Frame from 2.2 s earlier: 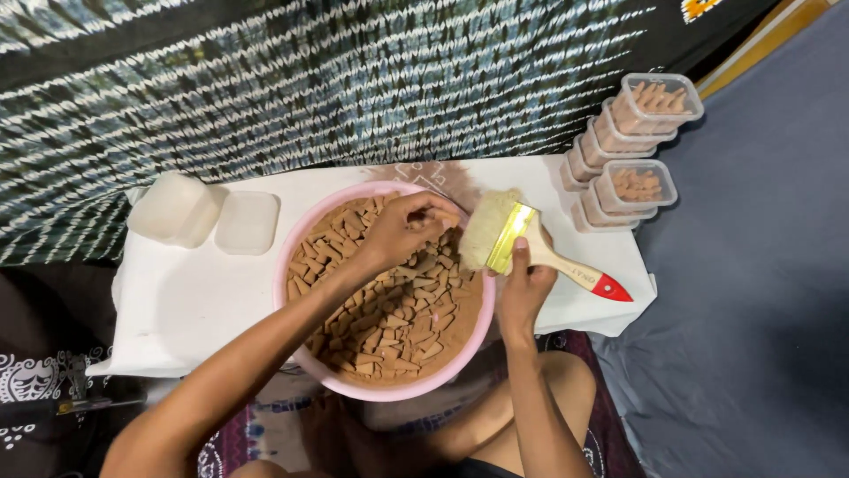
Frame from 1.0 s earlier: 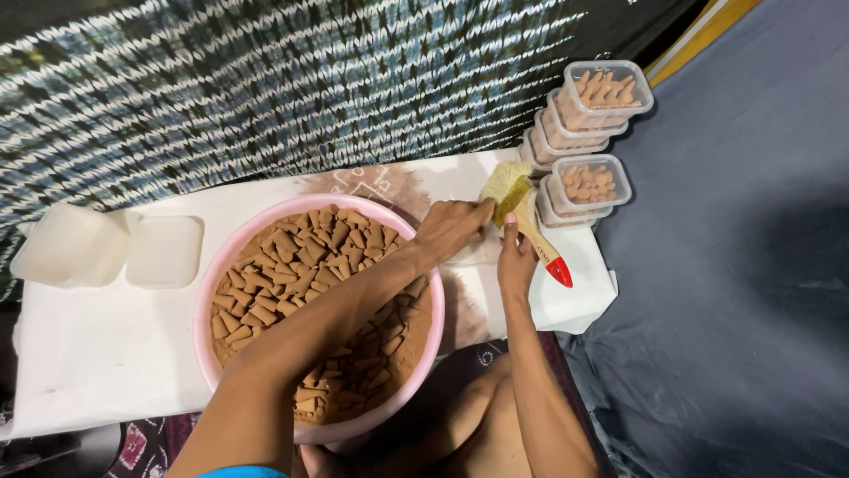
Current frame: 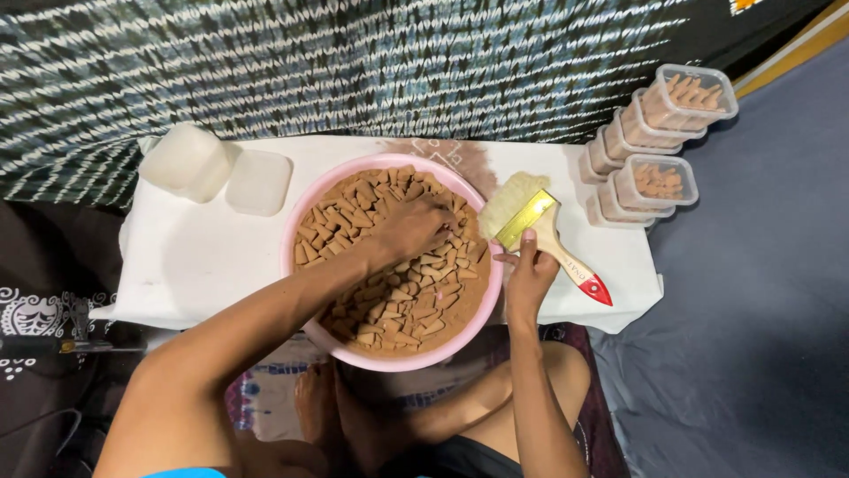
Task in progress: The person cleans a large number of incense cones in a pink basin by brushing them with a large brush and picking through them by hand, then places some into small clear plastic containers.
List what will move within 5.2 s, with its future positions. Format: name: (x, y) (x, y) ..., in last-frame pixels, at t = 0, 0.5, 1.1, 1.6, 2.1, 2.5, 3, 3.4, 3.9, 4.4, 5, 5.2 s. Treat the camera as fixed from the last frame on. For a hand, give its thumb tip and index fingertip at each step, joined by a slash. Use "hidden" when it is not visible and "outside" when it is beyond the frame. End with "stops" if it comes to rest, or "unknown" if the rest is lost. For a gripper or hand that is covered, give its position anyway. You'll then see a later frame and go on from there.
wide paintbrush with red-tipped wooden handle: (540, 230) (511, 235) (495, 224) (499, 219) (492, 228) (487, 226) (505, 218) (509, 217) (518, 210) (502, 219) (511, 222) (508, 223)
small brown incense cone: hidden (429, 229) (423, 220) (427, 202) (428, 189) (421, 187) (431, 195) (434, 197) (434, 193) (426, 196) (432, 202) (434, 197)
left hand: (447, 239)/(443, 236) (423, 234)/(428, 228) (420, 222)/(423, 209) (422, 205)/(428, 190) (426, 197)/(429, 178) (419, 191)/(425, 174) (424, 203)/(428, 184) (428, 200)/(433, 181) (425, 202)/(438, 184) (418, 195)/(429, 184) (429, 211)/(431, 194) (427, 200)/(431, 181)
right hand: (530, 231)/(534, 219) (503, 247)/(505, 238) (486, 225)/(489, 214) (487, 222)/(493, 208) (477, 229)/(480, 214) (474, 229)/(471, 216) (484, 220)/(497, 197) (498, 219)/(502, 205) (503, 216)/(507, 199) (480, 223)/(490, 202) (491, 225)/(501, 202) (490, 229)/(498, 208)

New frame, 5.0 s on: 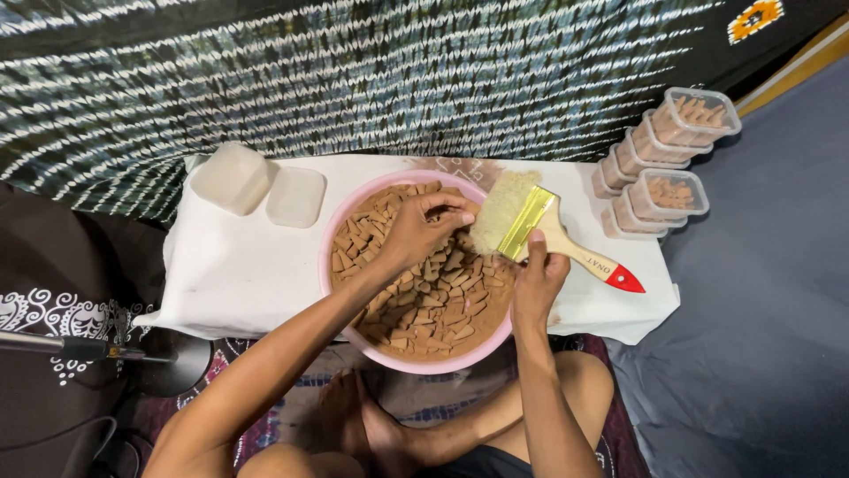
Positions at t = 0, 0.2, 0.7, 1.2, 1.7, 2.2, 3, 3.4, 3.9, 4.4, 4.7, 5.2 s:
wide paintbrush with red-tipped wooden handle: (544, 228) (543, 229) (556, 215) (541, 216) (525, 231) (525, 246) stops
small brown incense cone: (472, 210) (473, 206) (480, 198) (461, 215) (444, 232) (455, 235) (452, 248) stops
left hand: (471, 218)/(471, 203) (468, 208)/(470, 191) (477, 204)/(484, 182) (463, 218)/(458, 198) (445, 236)/(441, 217) (452, 243)/(449, 229) (447, 251)/(445, 236) (460, 255)/(458, 235) (456, 250)/(460, 235) (453, 249)/(451, 233) (453, 251)/(455, 235) (456, 250)/(455, 228)
right hand: (526, 231)/(533, 211) (527, 233)/(532, 215) (547, 221)/(544, 210) (516, 229)/(524, 211) (511, 237)/(520, 218) (507, 249)/(508, 239) (508, 250)/(509, 238) (517, 250)/(520, 236) (511, 253)/(516, 241) (506, 255)/(508, 246) (514, 249)/(515, 237) (511, 255)/(516, 243)

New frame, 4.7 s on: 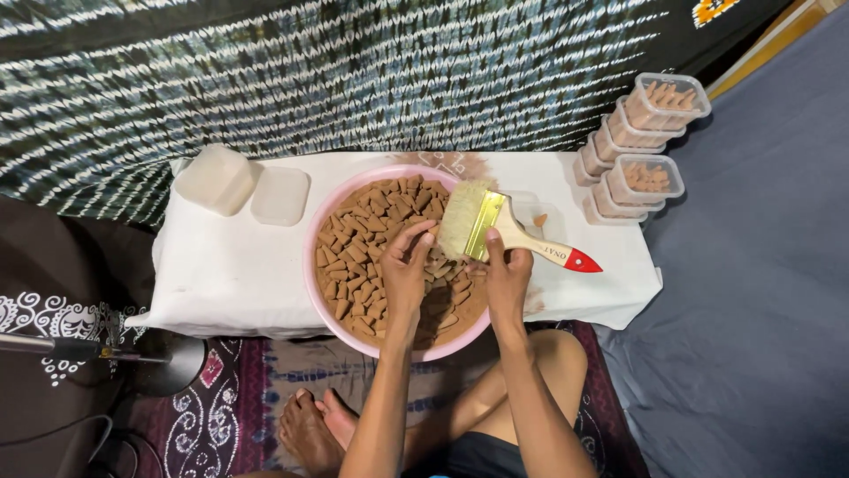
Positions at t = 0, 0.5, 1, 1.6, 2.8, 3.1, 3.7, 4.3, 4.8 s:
wide paintbrush with red-tipped wooden handle: (505, 230) (503, 234) (501, 239) (508, 231) (497, 239) (489, 242) (508, 248) (541, 256) (619, 241)
small brown incense cone: (434, 230) (431, 230) (426, 230) (435, 232) (431, 234) (418, 230) (439, 240) (476, 246) (528, 215)
left hand: (427, 236)/(430, 221) (430, 234)/(429, 213) (422, 233)/(422, 217) (431, 236)/(435, 226) (433, 237)/(434, 224) (418, 232)/(420, 224) (438, 242)/(440, 233) (472, 243)/(475, 237) (529, 224)/(532, 216)
right hand: (488, 232)/(490, 221) (488, 239)/(493, 228) (486, 246)/(492, 233) (493, 229)/(495, 218) (485, 243)/(491, 232) (476, 249)/(482, 235) (495, 250)/(496, 238) (529, 257)/(529, 249) (607, 236)/(618, 229)

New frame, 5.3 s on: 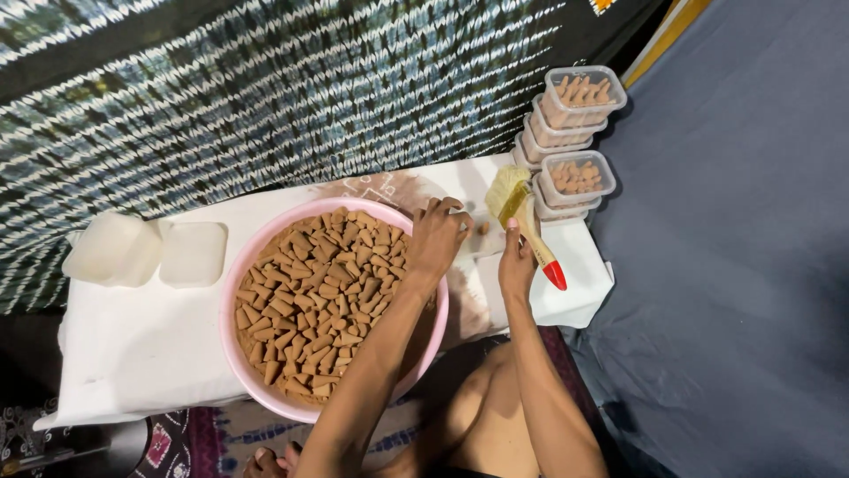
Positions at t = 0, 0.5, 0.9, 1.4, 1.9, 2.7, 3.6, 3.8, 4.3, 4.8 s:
wide paintbrush with red-tipped wooden handle: (524, 216) (524, 218) (522, 219) (531, 221) (437, 253) (439, 255) (406, 291) (412, 294) (425, 272) (398, 245)
small brown incense cone: hidden hidden hidden hidden hidden (368, 272) (337, 299) (352, 296) (349, 293) (331, 275)
left hand: (463, 235)/(467, 234) (469, 234)/(469, 233) (470, 237)/(467, 230) (402, 220)/(406, 212) (353, 261)/(355, 262) (361, 275)/(362, 265) (333, 303)/(335, 286) (350, 299)/(350, 283) (348, 298)/(349, 282) (332, 283)/(334, 266)
right hand: (514, 224)/(529, 215) (513, 219)/(533, 210) (506, 222)/(525, 214) (519, 225)/(529, 210) (429, 257)/(431, 243) (429, 258)/(427, 248) (393, 300)/(401, 288) (396, 303)/(409, 283) (415, 285)/(422, 276) (382, 255)/(390, 242)

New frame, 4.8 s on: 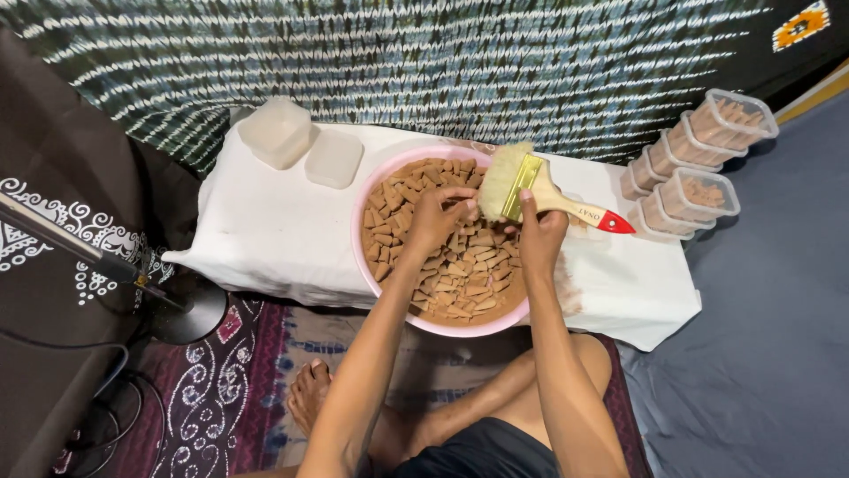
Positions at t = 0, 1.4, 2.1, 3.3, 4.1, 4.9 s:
wide paintbrush with red-tipped wooden handle: (543, 190) (515, 190) (514, 192) (504, 201) (512, 197) (514, 196)
small brown incense cone: (475, 198) (460, 187) (461, 187) (449, 177) (456, 184) (456, 181)
left hand: (476, 204)/(477, 193) (466, 192)/(459, 180) (459, 190)/(460, 179) (450, 179)/(450, 169) (461, 193)/(454, 175) (457, 189)/(454, 171)
right hand: (526, 194)/(532, 187) (501, 193)/(506, 187) (501, 196)/(504, 198) (493, 201)/(499, 196) (499, 192)/(505, 189) (503, 206)/(504, 207)

